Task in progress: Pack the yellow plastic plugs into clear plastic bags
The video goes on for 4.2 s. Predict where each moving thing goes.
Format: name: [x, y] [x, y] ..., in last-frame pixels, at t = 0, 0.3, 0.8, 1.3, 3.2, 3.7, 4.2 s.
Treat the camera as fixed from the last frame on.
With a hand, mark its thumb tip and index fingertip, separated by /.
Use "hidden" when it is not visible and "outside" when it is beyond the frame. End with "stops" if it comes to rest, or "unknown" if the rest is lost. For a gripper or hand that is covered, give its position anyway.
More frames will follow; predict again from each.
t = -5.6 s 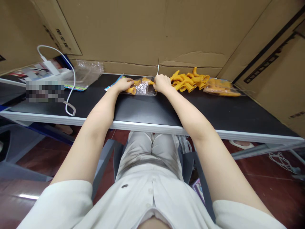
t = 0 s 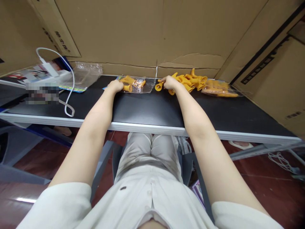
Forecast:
clear plastic bag with blue header: [132, 85] [132, 85] [133, 85] [138, 86] hidden [137, 84] [141, 85]
yellow plastic plug: [162, 85] [158, 84] [150, 85] [144, 88] hidden hidden hidden
yellow plastic plug: hidden hidden hidden hidden [172, 87] [162, 84] [149, 83]
left hand: [125, 82]/[120, 80] [124, 82]/[120, 81] [125, 82]/[122, 81] [129, 79]/[128, 82] unknown
right hand: [164, 86]/[159, 82] [163, 85]/[158, 82] [155, 86]/[151, 85] [148, 87]/[145, 85] [172, 86]/[174, 82] [164, 85]/[164, 81] [152, 87]/[153, 83]

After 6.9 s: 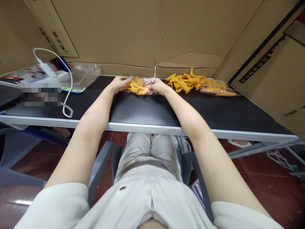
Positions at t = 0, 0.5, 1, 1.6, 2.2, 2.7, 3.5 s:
clear plastic bag with blue header: [138, 86] [133, 84] [135, 89] [139, 96] [139, 96] [139, 97] [137, 98]
left hand: [132, 80]/[132, 81] [127, 81]/[122, 73] [126, 77]/[127, 77] [131, 83]/[129, 82] [130, 84]/[128, 81] [131, 84]/[129, 83] [135, 82]/[137, 76]
right hand: [145, 88]/[145, 85] [143, 81]/[147, 83] unknown

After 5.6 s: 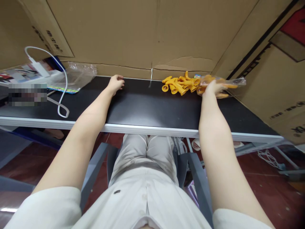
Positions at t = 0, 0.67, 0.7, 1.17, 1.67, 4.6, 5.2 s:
clear plastic bag with blue header: [78, 78] [78, 78] [78, 78] [78, 78] [78, 78] hidden [124, 83]

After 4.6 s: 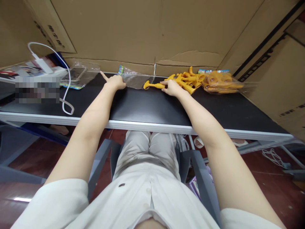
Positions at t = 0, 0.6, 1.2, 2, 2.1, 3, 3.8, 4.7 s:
clear plastic bag with blue header: hidden [127, 79] [125, 80] [128, 80] [128, 81] [133, 82] [139, 85] [146, 84]
yellow plastic plug: [154, 85] [153, 86] [153, 85] [152, 81] [152, 81] [147, 84] [144, 87] [138, 86]
right hand: [163, 90]/[159, 83] [158, 90]/[156, 86] [160, 88]/[159, 85] [156, 83]/[154, 80] [156, 83]/[155, 80] [152, 88]/[153, 85] [149, 91]/[151, 88] [145, 92]/[145, 88]

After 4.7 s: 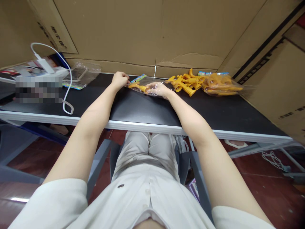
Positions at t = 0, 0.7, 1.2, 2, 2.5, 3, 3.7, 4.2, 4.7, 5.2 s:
clear plastic bag with blue header: [146, 85] [146, 85] [143, 84] [139, 83] [138, 82] [142, 84] [143, 84] [146, 85] stops
yellow plastic plug: [138, 87] [140, 87] [137, 86] [130, 84] [130, 84] [135, 86] [137, 87] [141, 88] stops
yellow plastic plug: hidden hidden hidden [180, 86] [165, 80] [154, 85] [156, 87] [148, 83] stops
left hand: [128, 82]/[131, 78] [136, 83]/[137, 82] [131, 85]/[134, 82] [126, 84]/[127, 80] [125, 85]/[127, 81] [128, 85]/[132, 81] [129, 84]/[132, 81] [133, 85]/[136, 82] [133, 85]/[136, 81] unknown
right hand: [145, 93]/[145, 89] [145, 93]/[145, 88] [154, 89]/[151, 86] [181, 87]/[181, 82] [166, 83]/[167, 81] [160, 87]/[157, 86] [161, 92]/[162, 88] [149, 86]/[153, 86] [150, 88]/[151, 81] [154, 87]/[155, 84]

